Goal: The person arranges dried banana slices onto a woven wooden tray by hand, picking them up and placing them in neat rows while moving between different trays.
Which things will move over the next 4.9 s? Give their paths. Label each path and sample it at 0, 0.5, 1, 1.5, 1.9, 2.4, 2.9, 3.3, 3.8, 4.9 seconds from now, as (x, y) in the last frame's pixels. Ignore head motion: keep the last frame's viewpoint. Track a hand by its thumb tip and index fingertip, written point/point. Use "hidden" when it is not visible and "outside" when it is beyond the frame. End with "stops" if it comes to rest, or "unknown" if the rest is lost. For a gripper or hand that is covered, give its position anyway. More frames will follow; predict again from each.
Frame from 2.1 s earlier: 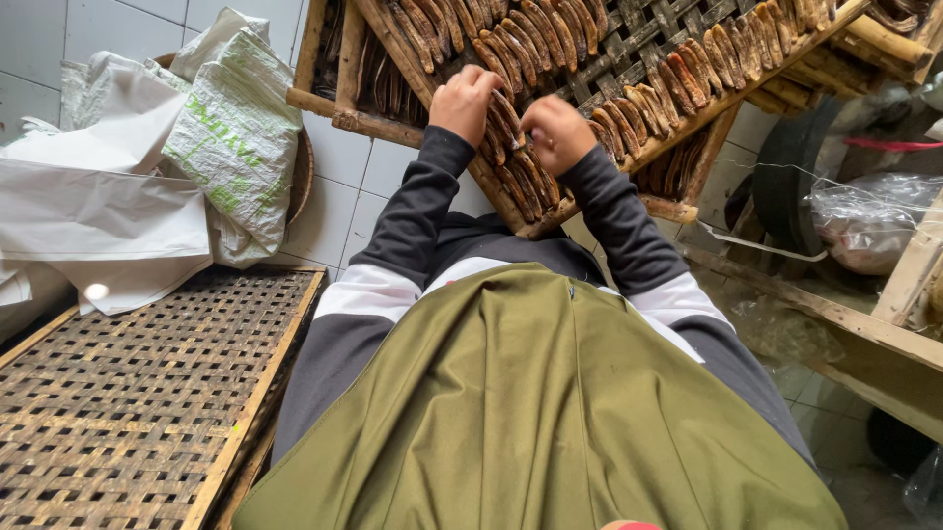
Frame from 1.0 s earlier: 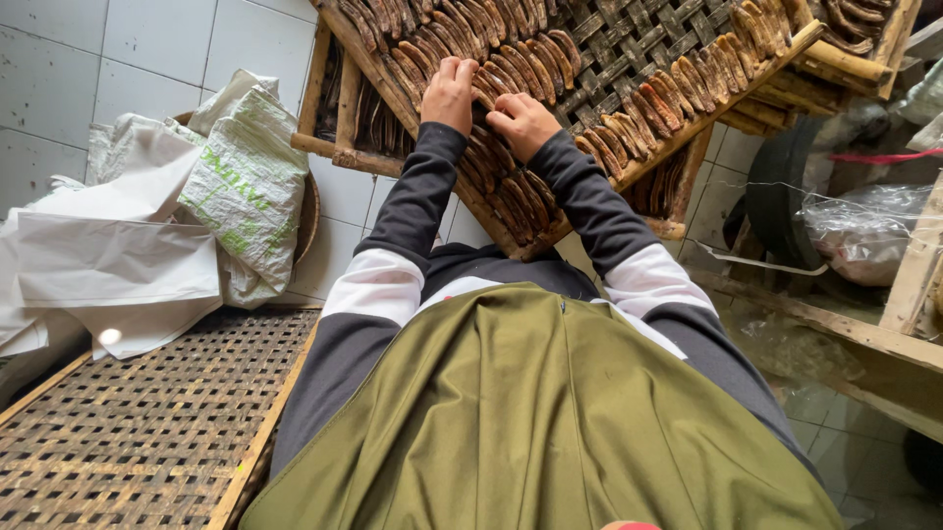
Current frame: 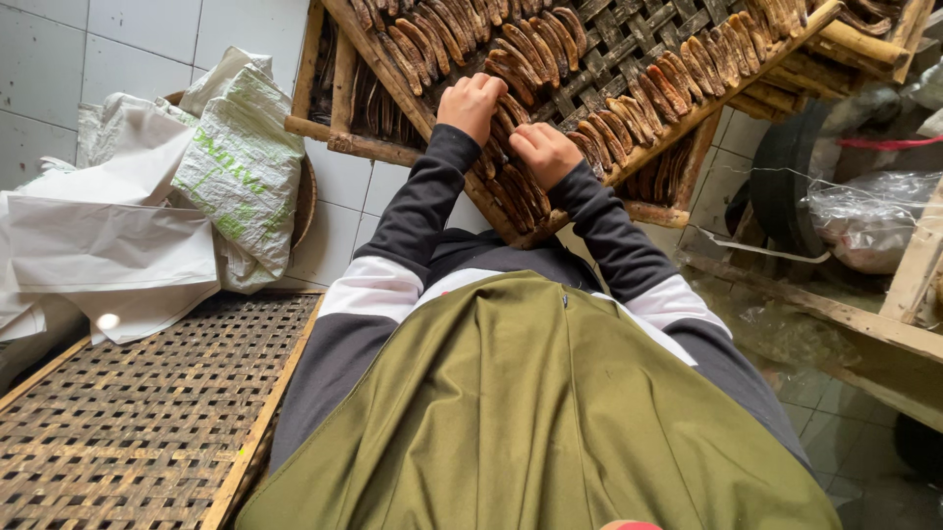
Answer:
dried banana slice: (510, 81) (510, 81) (510, 81) (512, 78) (521, 88) (521, 90) (527, 106) (530, 122) (530, 122) hidden
dried banana slice: (519, 65) (519, 65) (519, 65) (519, 65) (519, 65) (519, 65) (519, 65) (513, 66) (520, 69) (547, 94)
left hand: (491, 97)/(499, 91) (499, 109)/(502, 93) (506, 123)/(505, 86) (498, 69)/(491, 33) (504, 74)/(496, 34) (503, 80)/(495, 34) (513, 98)/(514, 57) (518, 99)/(517, 57) (512, 76)/(507, 46) (531, 83)/(545, 73)
right hand: (525, 148)/(516, 137) (528, 148)/(530, 132) (530, 135)/(530, 118) (533, 102)/(527, 76) (542, 104)/(540, 90) (530, 107)/(543, 93) (538, 137)/(548, 121) (561, 119)/(564, 107) (549, 105)/(562, 93) (560, 125)/(570, 113)

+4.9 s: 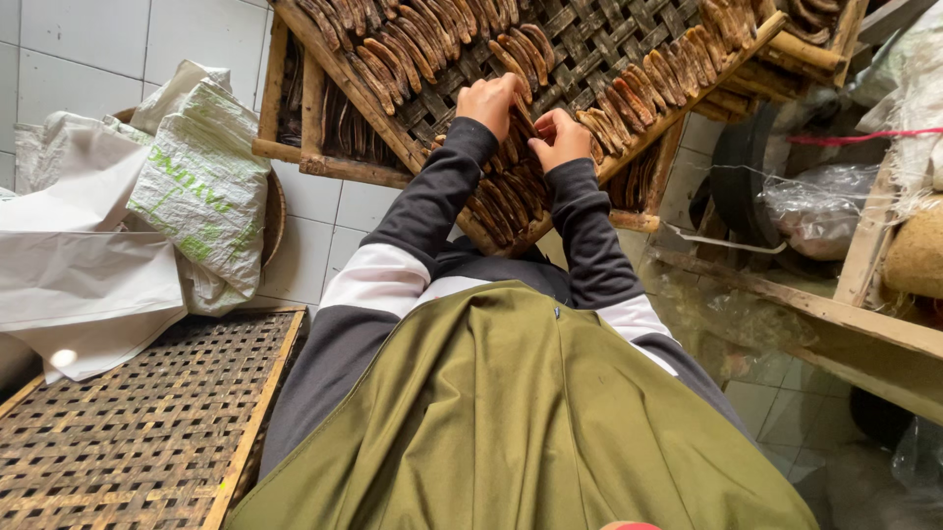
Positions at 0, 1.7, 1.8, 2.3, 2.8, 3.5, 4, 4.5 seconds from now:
left hand: (502, 99)/(515, 89) (484, 63)/(487, 50) (490, 63)/(486, 53) (527, 90)/(509, 59) (504, 72)/(487, 59) (516, 34)/(503, 31) (528, 76)/(533, 62) (530, 79)/(530, 62)
right hand: (532, 139)/(541, 127) (541, 96)/(536, 86) (539, 89)/(538, 90) (562, 130)/(556, 129) (608, 74)/(606, 76) (559, 73)/(554, 62) (577, 117)/(572, 111) (576, 131)/(573, 127)

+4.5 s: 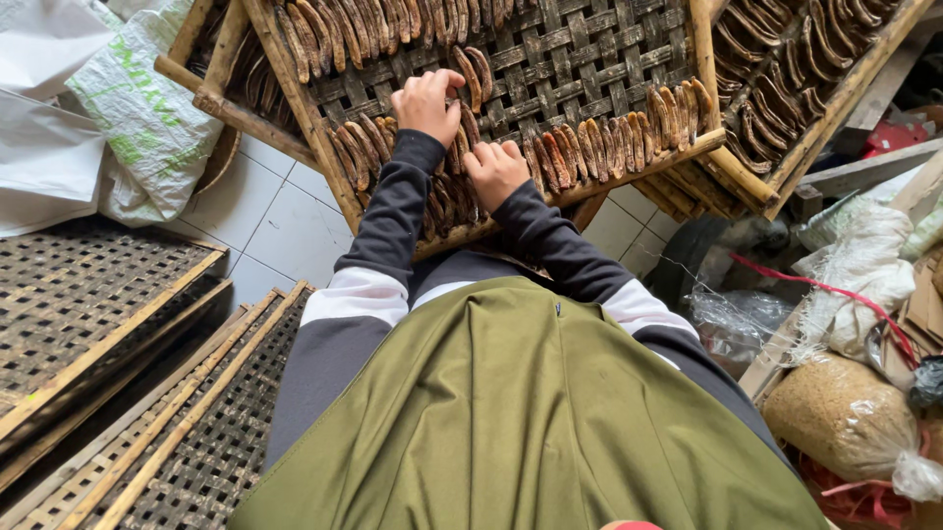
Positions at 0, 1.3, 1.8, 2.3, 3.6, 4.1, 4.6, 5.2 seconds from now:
dried banana slice: (470, 78) (477, 114) (478, 126) stops
dried banana slice: (482, 71) (488, 108) (489, 117) stops
dried banana slice: hidden hidden hidden outside outside outside (502, 109) (509, 106)
left hand: (454, 102)/(456, 85) (484, 91)/(489, 67) (339, 41)/(317, 18) (310, 44)/(277, 26) (192, 83)/(175, 91) (194, 86)/(179, 94) (195, 83)/(186, 93) (207, 88)/(194, 96)
right hand: (475, 167)/(473, 162) (489, 133)/(500, 108) (491, 114)/(500, 109) (523, 59)/(529, 46) outside (541, 19)/(545, 2) (503, 119)/(507, 101) (513, 115)/(522, 106)

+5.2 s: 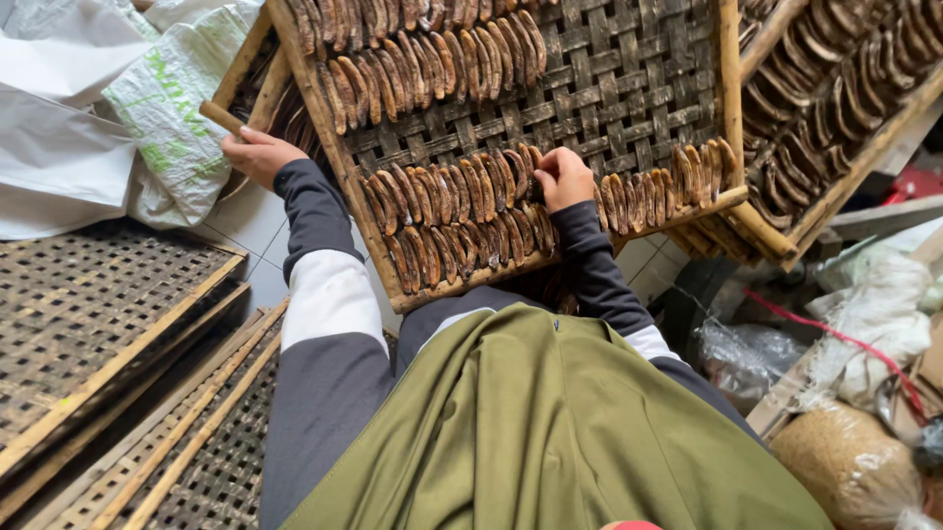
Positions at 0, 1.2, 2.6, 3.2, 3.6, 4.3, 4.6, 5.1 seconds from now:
dried banana slice: (535, 163) (521, 180) stops
dried banana slice: (535, 41) (543, 44) (559, 153) (548, 157) (537, 168) stops
right hand: (537, 170)/(547, 163) (536, 42)/(553, 21) (556, 163)/(567, 153) (556, 164)/(561, 158) (570, 174)/(572, 162) (506, 57)/(521, 27) (501, 72)/(516, 36) (518, 56)/(526, 36)

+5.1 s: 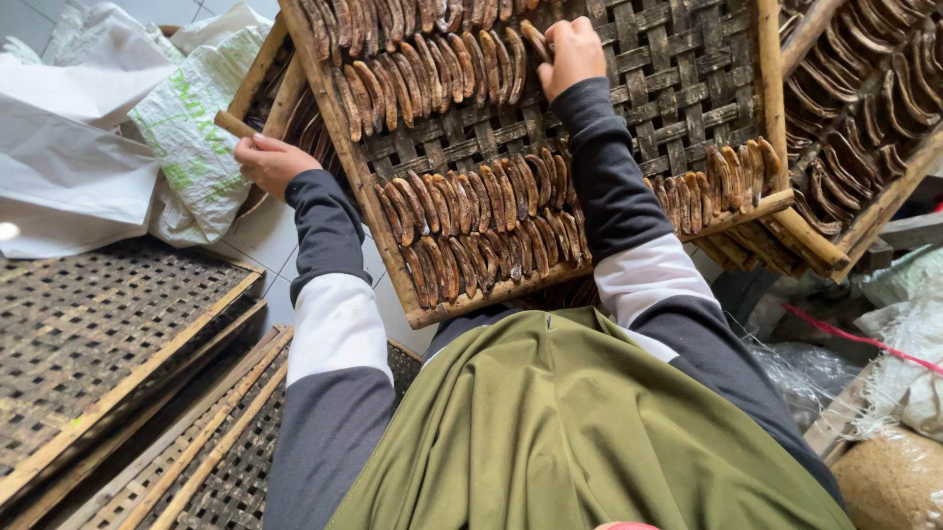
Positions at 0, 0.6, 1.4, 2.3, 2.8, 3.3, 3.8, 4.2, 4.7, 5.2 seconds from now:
dried banana slice: (536, 41) (524, 52) (600, 151) (597, 154) (597, 154) (597, 154) (597, 154) (597, 154) (597, 154) hidden
dried banana slice: hidden hidden (507, 68) (507, 68) (502, 61) (497, 67) (629, 141) (614, 145) (620, 135) (619, 147)
right hand: (542, 58)/(551, 38) (533, 72)/(543, 48) (600, 160)/(609, 146) (578, 94)/(593, 82) (502, 74)/(516, 49) (525, 69)/(522, 49) (633, 153)/(643, 133) (620, 157)/(628, 138) (621, 141)/(634, 132) (514, 96)/(545, 71)

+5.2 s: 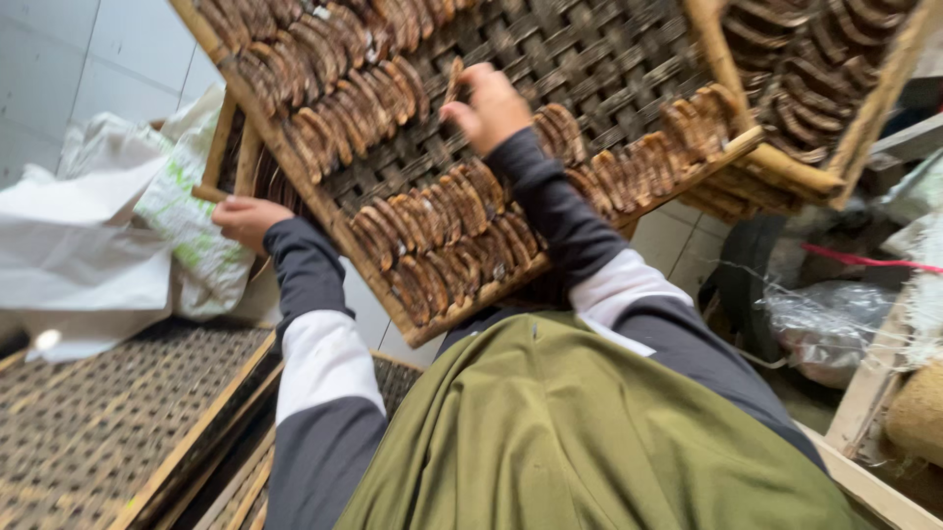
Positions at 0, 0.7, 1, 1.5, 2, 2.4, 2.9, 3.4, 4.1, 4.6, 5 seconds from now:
dried banana slice: (452, 88) (425, 83) (450, 95) (583, 117) (574, 118) (579, 128) (579, 128) (579, 128) hidden hidden hidden
dried banana slice: (414, 85) (414, 85) (414, 85) (414, 85) (414, 85) (418, 90) (591, 99) (608, 124) hidden hidden hidden
dried banana slice: hidden hidden hidden hidden hidden (403, 89) (403, 89) (380, 82) (441, 110) stops
dried banana slice: hidden hidden hidden hidden hidden hidden (381, 100) (363, 90) (556, 118) (600, 128) (600, 103)
dried banana slice: hidden hidden hidden hidden hidden hidden (368, 108) (346, 98) (543, 115) (536, 98) (527, 108)
left hand: (225, 198)/(221, 204) (223, 200)/(222, 208) (224, 200)/(222, 206) (223, 202)/(219, 208) (224, 203)/(223, 210) (219, 202)/(217, 208) (302, 134)/(278, 124) (394, 101)/(354, 74) (542, 131)/(532, 99) (540, 122)/(529, 97) (532, 127)/(521, 102)
right hand: (447, 109)/(469, 79) (435, 124)/(425, 86) (483, 96)/(466, 73) (592, 136)/(598, 122) (574, 119)/(585, 117) (416, 118)/(425, 89) (604, 108)/(611, 97) (605, 148)/(614, 139) (555, 162)/(571, 117) (613, 108)/(619, 104) (619, 108)/(627, 106)

